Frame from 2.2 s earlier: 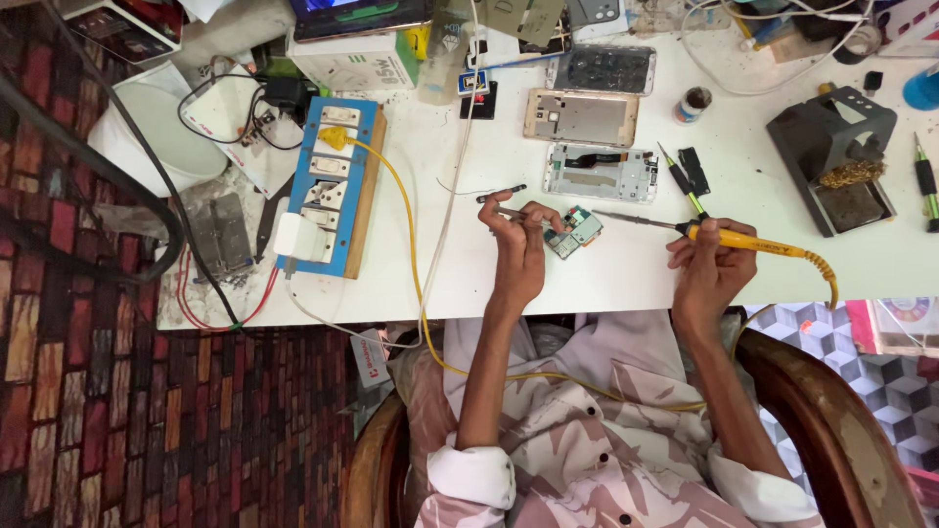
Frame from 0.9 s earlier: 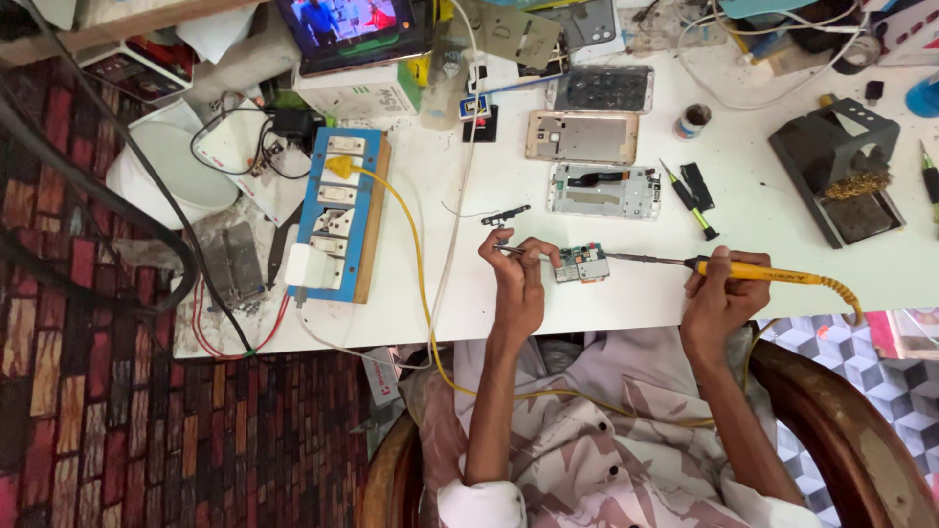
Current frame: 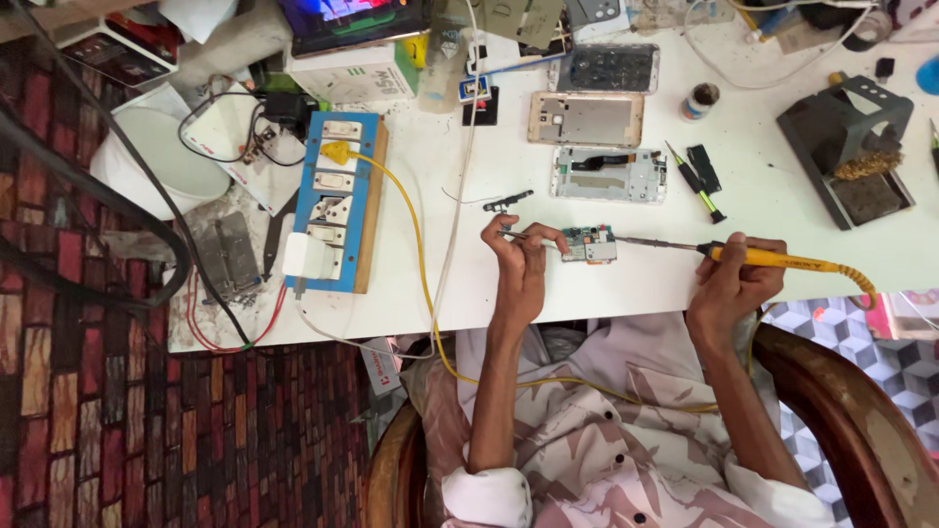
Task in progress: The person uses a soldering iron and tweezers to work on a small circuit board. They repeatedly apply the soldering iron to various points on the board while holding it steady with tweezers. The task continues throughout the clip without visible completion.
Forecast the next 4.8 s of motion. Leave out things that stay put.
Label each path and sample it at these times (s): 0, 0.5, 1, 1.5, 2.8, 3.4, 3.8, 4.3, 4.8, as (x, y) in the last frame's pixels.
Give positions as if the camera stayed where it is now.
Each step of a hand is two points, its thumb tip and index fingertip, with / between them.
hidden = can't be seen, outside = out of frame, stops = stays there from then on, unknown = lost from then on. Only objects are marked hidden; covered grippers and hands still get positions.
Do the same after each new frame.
yellow soldering iron: (719, 252) (724, 259) (721, 252) (720, 249) (716, 243) (717, 243) (717, 243) (715, 243) (758, 238)
left hand: (532, 233)/(522, 222) (532, 237)/(523, 228) (525, 236)/(518, 228) (531, 239)/(520, 239) (540, 246)/(528, 245) (545, 242)/(531, 239) stops
right hand: (740, 234)/(736, 246) (743, 240)/(747, 252) (742, 233)/(741, 247) (744, 229)/(741, 243) (740, 225)/(738, 237) (741, 225)/(739, 239) (740, 225)/(738, 238) (740, 227)/(739, 238) (792, 223)/(770, 240)

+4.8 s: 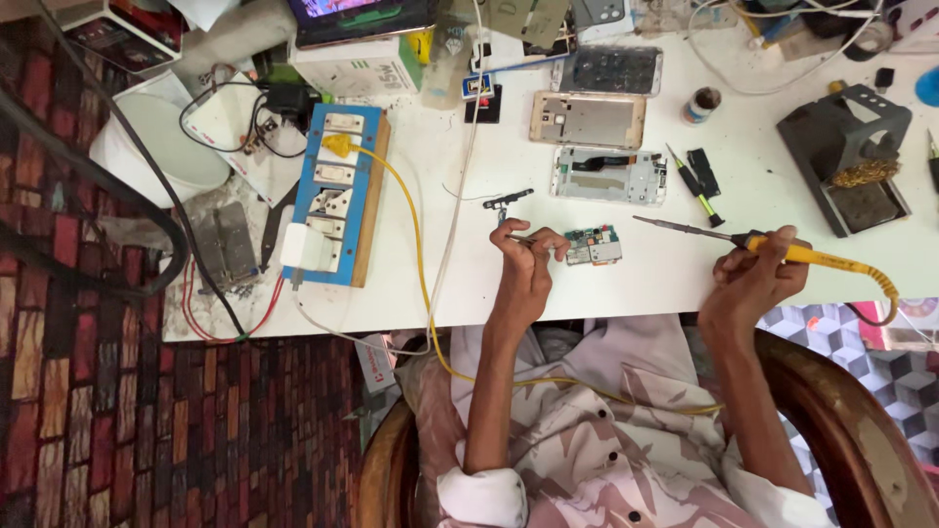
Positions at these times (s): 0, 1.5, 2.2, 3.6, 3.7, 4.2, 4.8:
yellow soldering iron: (756, 243) (736, 245) (736, 242) (727, 243) (729, 244) (736, 243) (739, 238)
right hand: (789, 229)/(767, 246) (763, 226)/(758, 240) (763, 221)/(760, 239) (753, 220)/(749, 238) (753, 221)/(749, 238) (764, 221)/(758, 240) (768, 225)/(759, 238)

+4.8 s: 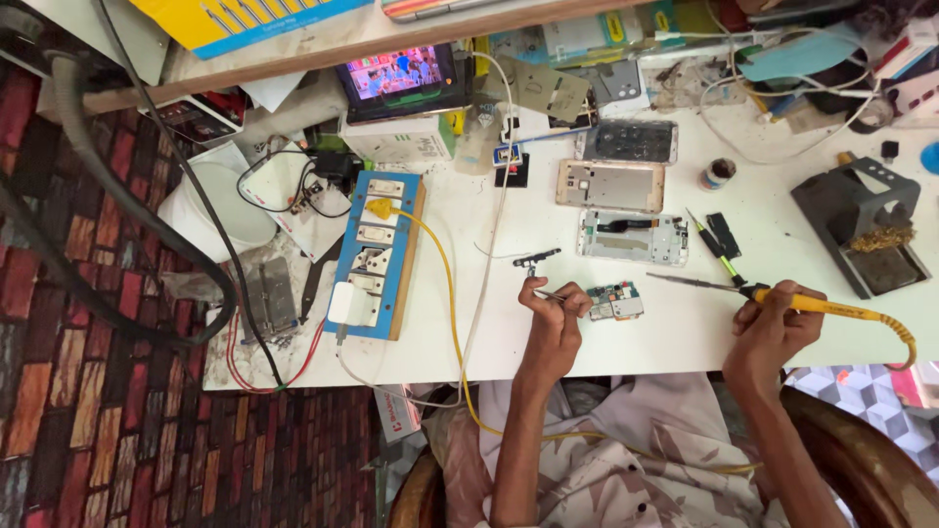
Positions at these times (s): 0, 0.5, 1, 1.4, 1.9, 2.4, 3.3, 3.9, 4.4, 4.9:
yellow soldering iron: (761, 295) (750, 297) (750, 302) (740, 302) (750, 306) (750, 304) (733, 308) (738, 300) (754, 302) (754, 301)
left hand: (575, 291)/(557, 292) (570, 292)/(554, 294) (569, 302)/(570, 304) (558, 294)/(556, 284) (575, 287)/(556, 276) (575, 287)/(558, 276) (570, 299)/(541, 281) (571, 294)/(551, 285) (572, 289)/(556, 285) (577, 286)/(558, 273)
right hand: (789, 282)/(781, 294) (778, 279)/(771, 292) (776, 282)/(761, 295) (770, 281)/(758, 286) (777, 286)/(768, 301) (773, 282)/(765, 295) (758, 286)/(746, 298) (757, 284)/(748, 292) (781, 285)/(770, 297) (783, 282)/(772, 293)

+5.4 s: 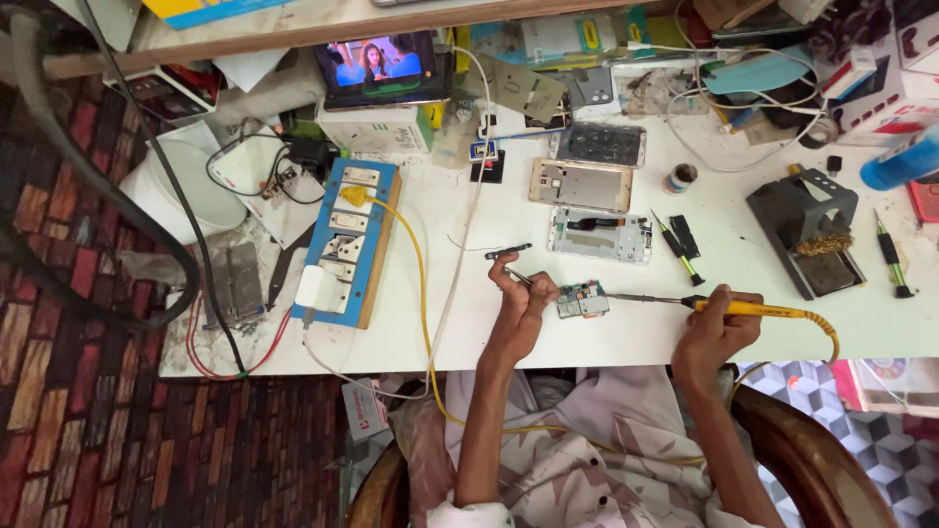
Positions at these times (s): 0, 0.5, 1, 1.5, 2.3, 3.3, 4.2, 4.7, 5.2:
metal tweezers: (521, 277) (521, 277) (530, 278) (529, 278) (531, 274) (541, 271) (519, 273) (522, 280) (527, 278)
left hand: (543, 278)/(527, 259) (542, 278)/(526, 259) (546, 281)/(532, 261) (545, 277)/(528, 257) (548, 277)/(533, 250) (534, 253)/(519, 231) (533, 273)/(517, 254) (537, 284)/(524, 263) (543, 282)/(532, 265)

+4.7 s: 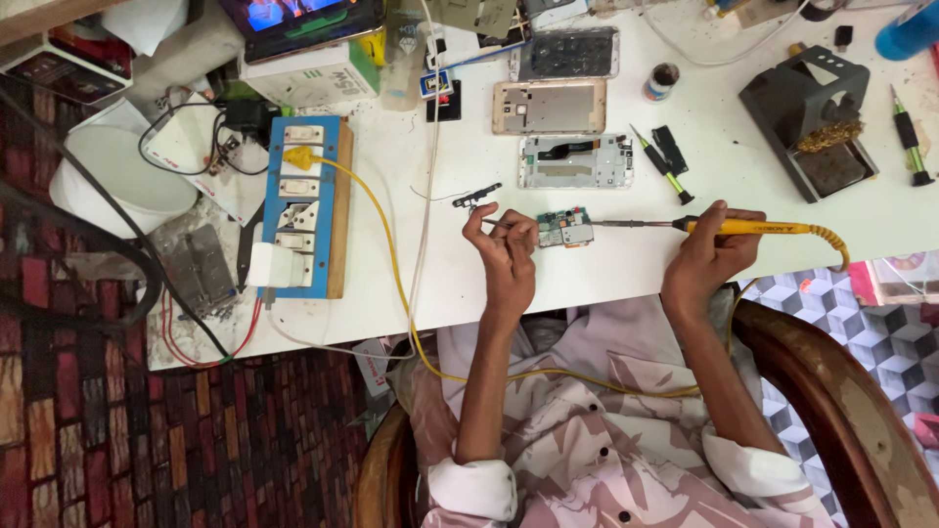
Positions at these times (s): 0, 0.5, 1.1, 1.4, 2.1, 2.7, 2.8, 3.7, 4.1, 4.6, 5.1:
metal tweezers: (500, 223) (506, 221) (514, 216) (515, 208) (514, 212) (524, 220) (525, 223) (513, 211) (518, 217) stops
left hand: (517, 225)/(500, 204) (523, 222)/(509, 205) (531, 215)/(516, 203) (531, 213)/(517, 193) (532, 215)/(516, 193) (540, 222)/(524, 202) (541, 224)/(525, 206) (528, 216)/(510, 193) (533, 221)/(514, 198) stops

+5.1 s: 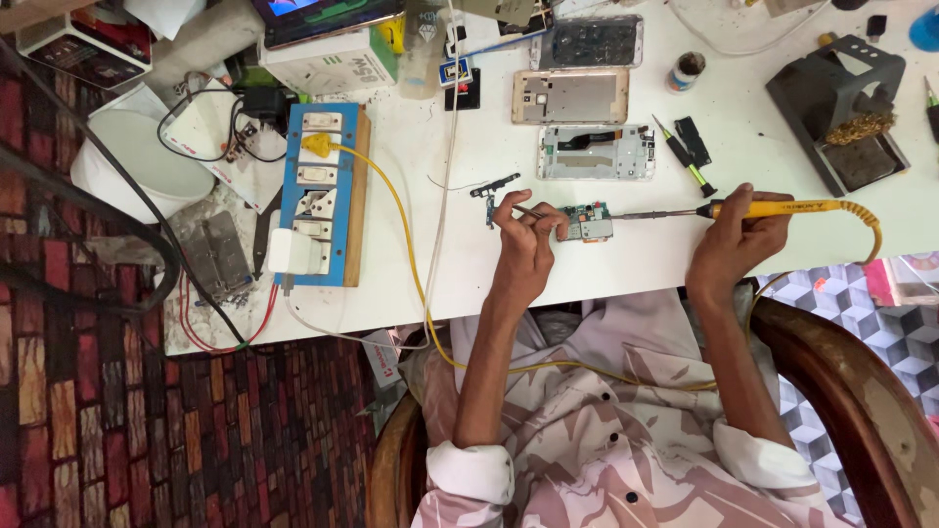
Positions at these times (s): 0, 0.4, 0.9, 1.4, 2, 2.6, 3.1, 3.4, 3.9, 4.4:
yellow soldering iron: (719, 210) (724, 216) (725, 212) (737, 219) (750, 209) (741, 215) (743, 215) (743, 212) (755, 211) (746, 210)
right hand: (746, 189)/(739, 202) (754, 195)/(748, 205) (755, 192)/(746, 204) (774, 196)/(759, 213) (784, 185)/(778, 201) (769, 191)/(769, 204) (773, 193)/(775, 206) (774, 188)/(774, 202) (790, 196)/(797, 198) (775, 193)/(782, 198)

